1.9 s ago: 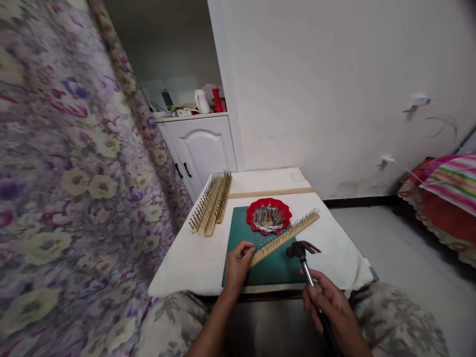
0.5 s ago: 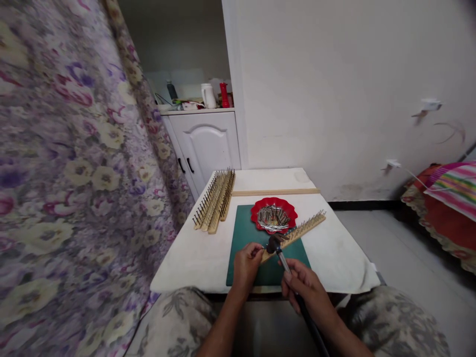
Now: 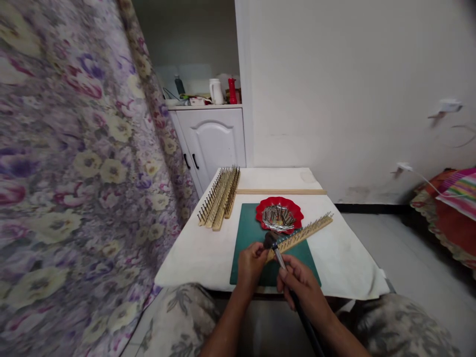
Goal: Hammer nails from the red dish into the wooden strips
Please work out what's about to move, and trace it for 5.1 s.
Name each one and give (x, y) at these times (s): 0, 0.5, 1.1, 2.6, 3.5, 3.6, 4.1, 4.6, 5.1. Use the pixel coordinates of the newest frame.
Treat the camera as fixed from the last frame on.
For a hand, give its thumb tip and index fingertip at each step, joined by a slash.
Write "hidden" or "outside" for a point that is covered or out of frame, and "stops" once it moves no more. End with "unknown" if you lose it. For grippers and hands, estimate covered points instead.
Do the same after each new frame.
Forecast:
claw hammer: (282, 264) (282, 265) (306, 271) (307, 279) stops
steel nail: hidden hidden hidden hidden (267, 221) (266, 226) (263, 249) (267, 251) (268, 251)
left hand: (265, 252)/(268, 253) (265, 252)/(268, 253) (264, 251)/(266, 250) (272, 220)/(272, 221) (268, 222)/(268, 220) (267, 228)/(265, 226) (264, 245)/(260, 246) (267, 253)/(268, 257) (268, 253)/(270, 257)
right hand: (279, 266)/(274, 261) (280, 268)/(275, 264) (310, 283)/(300, 275) (310, 289)/(297, 282) stops

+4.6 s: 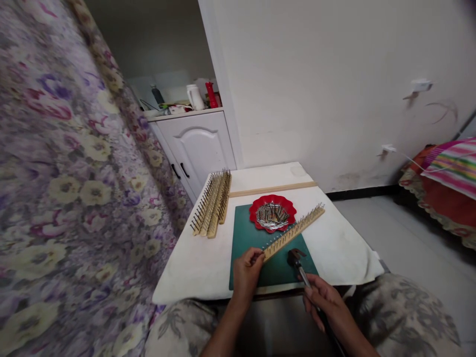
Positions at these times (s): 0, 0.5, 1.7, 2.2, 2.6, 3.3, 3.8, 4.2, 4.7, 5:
claw hammer: (304, 277) (304, 276) (280, 271) (290, 271) (299, 277) stops
steel nail: hidden hidden hidden hidden hidden hidden hidden (249, 218) (245, 241) (249, 242)
left hand: (263, 255)/(265, 258) (265, 254)/(267, 258) (264, 256)/(267, 261) (265, 257)/(268, 259) (259, 257)/(262, 262) (265, 223)/(267, 224) (266, 219)/(267, 221) (245, 223)/(247, 225) (244, 249)/(247, 252) (251, 242)/(251, 245)
right hand: (306, 286)/(298, 279) (306, 285)/(297, 278) (278, 275)/(271, 269) (289, 276)/(282, 270) (298, 281)/(291, 280) (300, 280)/(291, 280) (300, 280)/(291, 282) (299, 280)/(289, 279) (297, 282)/(291, 282) (296, 283)/(291, 282)

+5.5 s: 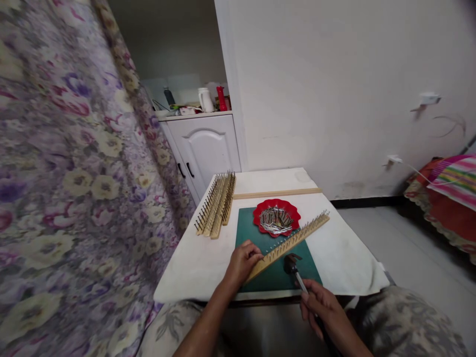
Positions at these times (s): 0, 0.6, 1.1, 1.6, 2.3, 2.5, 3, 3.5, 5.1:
claw hammer: (301, 284) (302, 284) (301, 284) (294, 280) (275, 273) (276, 272) (300, 279) (306, 283) hidden
left hand: (262, 255)/(261, 259) (260, 255)/(260, 258) (264, 258)/(263, 261) (263, 258)/(263, 262) (261, 260)/(260, 265) (261, 260)/(260, 266) (265, 261)/(265, 261) (259, 258)/(258, 256) (274, 228)/(272, 231)
right hand: (302, 289)/(296, 288) (302, 290)/(295, 288) (301, 289)/(295, 288) (297, 288)/(287, 282) (272, 276)/(267, 273) (273, 276)/(267, 272) (301, 288)/(293, 283) (309, 290)/(300, 289) unknown

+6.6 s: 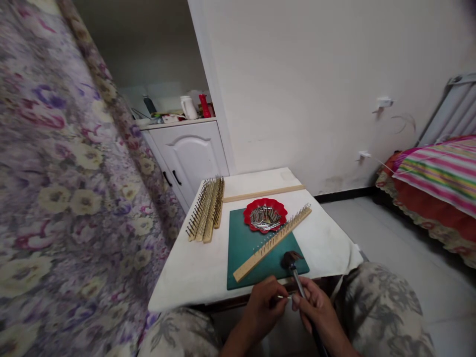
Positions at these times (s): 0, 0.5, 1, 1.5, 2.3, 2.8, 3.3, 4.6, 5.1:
claw hammer: (298, 283) (300, 279) (300, 280) (299, 280) (273, 267) (270, 267) (274, 263) (293, 268) (294, 268)
steel nail: (287, 297) (289, 289) (251, 258) (254, 255) (257, 258) (256, 259) (256, 255) hidden hidden
left hand: (285, 300)/(289, 304) (287, 294)/(288, 294) (251, 260)/(254, 263) (255, 256)/(257, 260) (255, 258)/(258, 262) (254, 259)/(257, 266) (255, 259)/(259, 260) (243, 244)/(246, 246) (257, 226)/(260, 226)
right hand: (294, 293)/(292, 283) (294, 288)/(291, 278) (295, 290)/(292, 282) (294, 290)/(291, 282) (271, 268)/(264, 267) (266, 268)/(261, 268) (273, 266)/(267, 266) (298, 273)/(289, 276) unknown

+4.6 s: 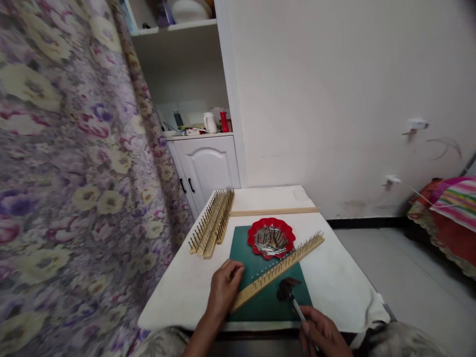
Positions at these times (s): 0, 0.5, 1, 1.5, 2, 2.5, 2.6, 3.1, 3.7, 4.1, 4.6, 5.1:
claw hammer: (297, 309) (299, 309) (300, 308) (301, 309) (299, 313) (296, 314) (296, 314) (297, 315) (297, 314) (296, 314) (277, 309) (267, 304)
steel nail: hidden hidden hidden (251, 240) (234, 281) (245, 283) (248, 284) (242, 291) (250, 285) stops
left hand: (243, 267)/(247, 271) (263, 248)/(265, 248) (263, 246)/(265, 248) (248, 244)/(249, 247) (232, 283)/(235, 287) (241, 287)/(245, 290) (244, 287)/(247, 289) (238, 293)/(241, 296) (246, 289)/(249, 294) (252, 288)/(253, 292) (254, 289)/(254, 294) (253, 290)/(250, 299)

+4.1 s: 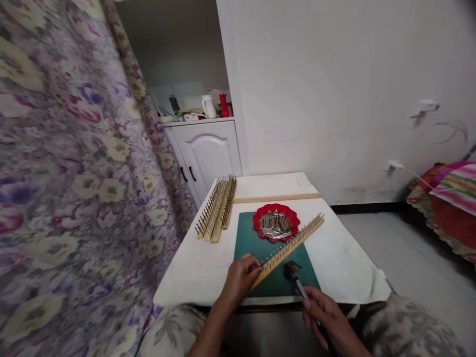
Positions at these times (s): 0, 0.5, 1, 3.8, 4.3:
claw hammer: (302, 290) (286, 285) (275, 282) hidden (304, 291)
left hand: (259, 268)/(260, 271) (260, 269)/(261, 274) (260, 270)/(257, 278) (268, 233)/(271, 235) (273, 225)/(274, 228)
right hand: (303, 298)/(295, 295) (286, 290)/(278, 286) (272, 286)/(266, 283) unknown

